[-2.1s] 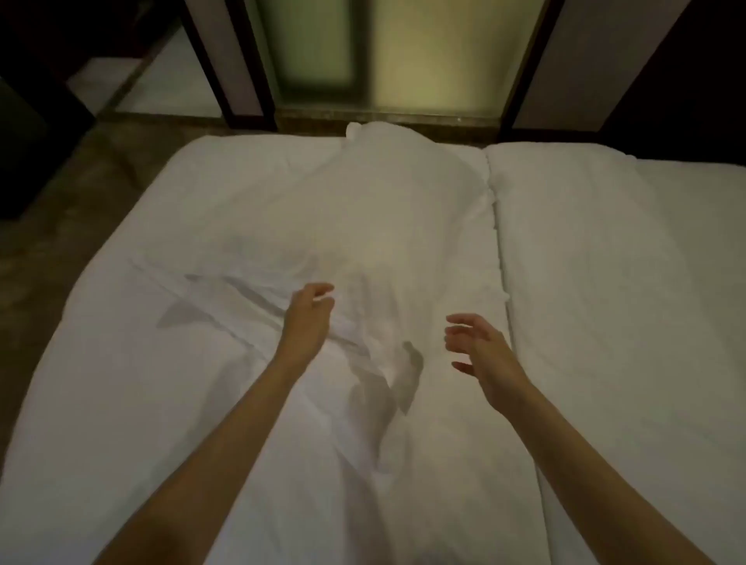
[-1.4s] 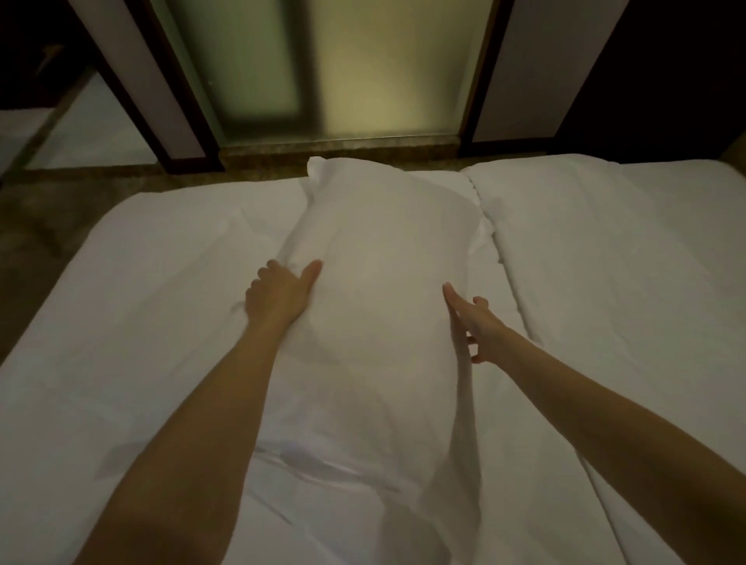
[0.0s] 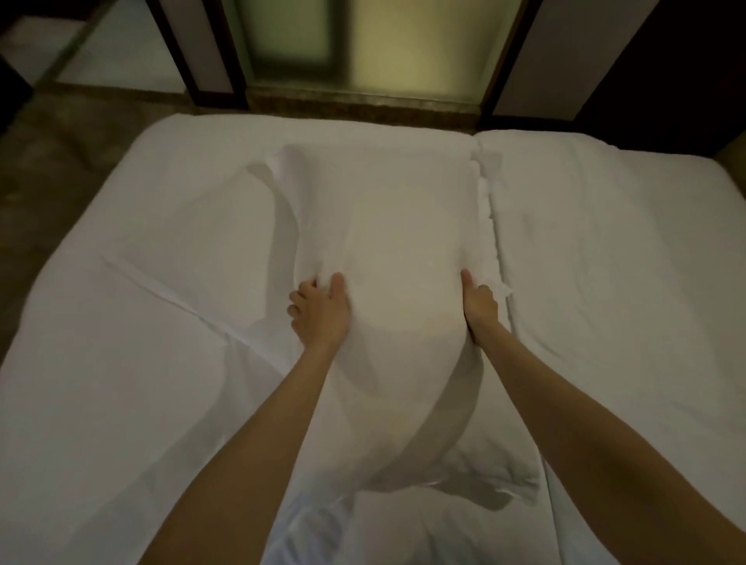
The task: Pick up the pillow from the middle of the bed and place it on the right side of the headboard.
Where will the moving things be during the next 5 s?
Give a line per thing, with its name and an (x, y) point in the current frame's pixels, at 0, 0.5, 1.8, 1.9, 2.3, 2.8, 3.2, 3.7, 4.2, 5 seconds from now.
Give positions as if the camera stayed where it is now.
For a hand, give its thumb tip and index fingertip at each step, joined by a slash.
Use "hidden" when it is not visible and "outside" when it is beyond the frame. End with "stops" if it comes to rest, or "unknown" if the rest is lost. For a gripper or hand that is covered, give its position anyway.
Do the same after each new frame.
white pillow: (390, 312) (405, 341) outside outside outside outside outside outside outside outside
left hand: (336, 277)/(316, 288) (305, 338)/(319, 355) outside outside outside outside outside outside outside outside
right hand: (467, 270)/(472, 290) (482, 334)/(487, 376) outside outside outside outside outside outside outside outside

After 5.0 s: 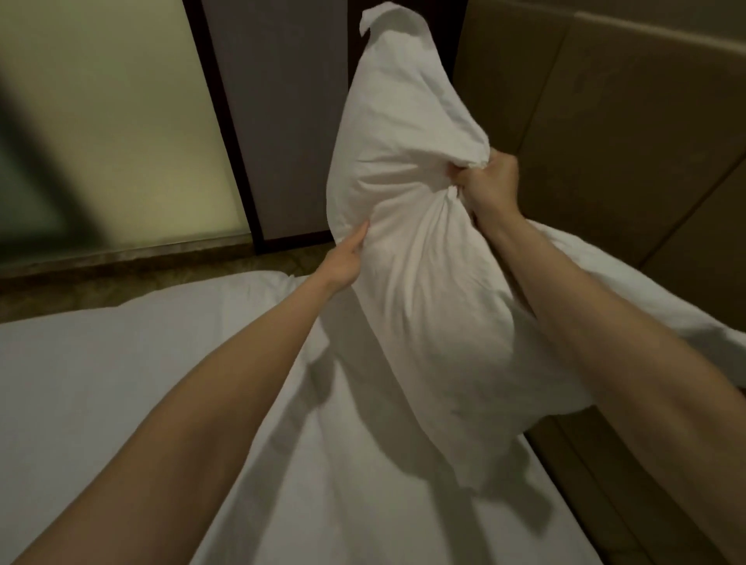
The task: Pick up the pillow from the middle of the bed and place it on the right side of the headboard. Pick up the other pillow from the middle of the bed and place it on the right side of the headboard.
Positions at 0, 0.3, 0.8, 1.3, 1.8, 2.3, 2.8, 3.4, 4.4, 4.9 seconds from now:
white pillow: (429, 256) (421, 296) (421, 298) (431, 298) (447, 305) (474, 324) (427, 281) stops
left hand: (369, 241)/(368, 219) (363, 281)/(363, 263) (370, 315)/(372, 305) (371, 327)/(377, 321) (372, 321)/(378, 318) (405, 344)/(418, 347) (390, 471)/(425, 466) outside unknown
right hand: (447, 172)/(450, 151) (448, 268)/(475, 241) (471, 315)/(483, 314) (498, 344)/(515, 331) (539, 315)/(534, 316) (636, 332)/(621, 340) (632, 472)/(638, 471) outside outside outside

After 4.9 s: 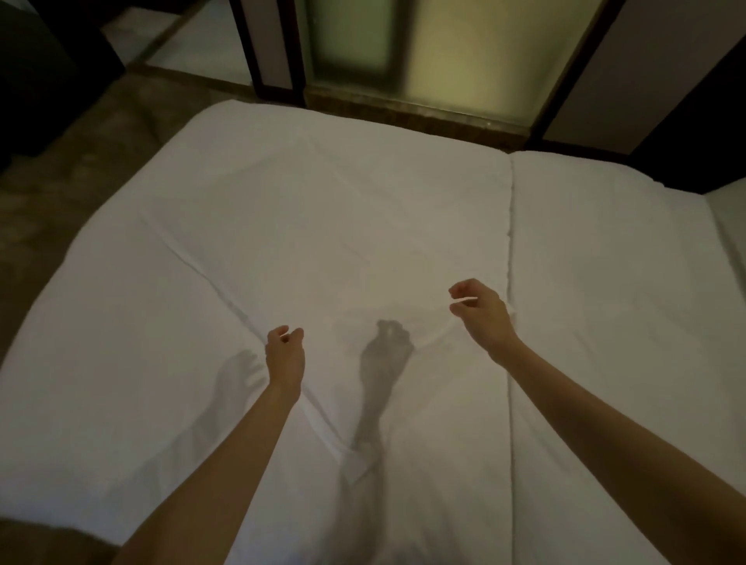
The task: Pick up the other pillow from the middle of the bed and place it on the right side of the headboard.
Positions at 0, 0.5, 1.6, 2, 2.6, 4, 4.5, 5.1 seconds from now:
white pillow: (321, 274) (321, 274) (327, 294) (351, 320) (518, 366) outside outside outside
left hand: (299, 332)/(290, 328) (298, 275)/(251, 302) (287, 304)/(265, 309) (290, 305)/(276, 295) (473, 332)/(456, 302) outside outside outside
right hand: (454, 309)/(449, 296) (386, 248)/(407, 221) (363, 256)/(384, 256) (396, 279)/(414, 279) (663, 396)/(683, 405) outside outside outside

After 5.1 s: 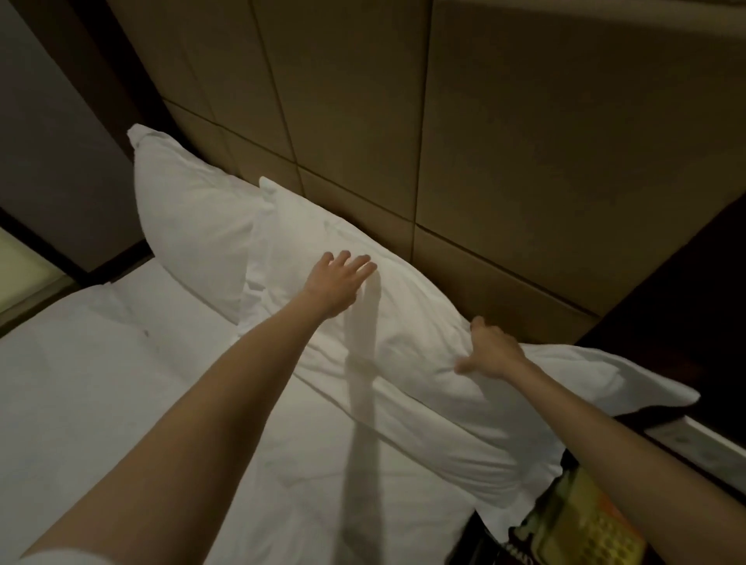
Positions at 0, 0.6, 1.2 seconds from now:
white pillow: (396, 355) (396, 331) (399, 336)
left hand: (355, 289)/(372, 258) (353, 234)/(357, 223) (331, 274)/(336, 277)
right hand: (456, 368)/(475, 333) (461, 315)/(474, 315) (480, 319)/(477, 319)

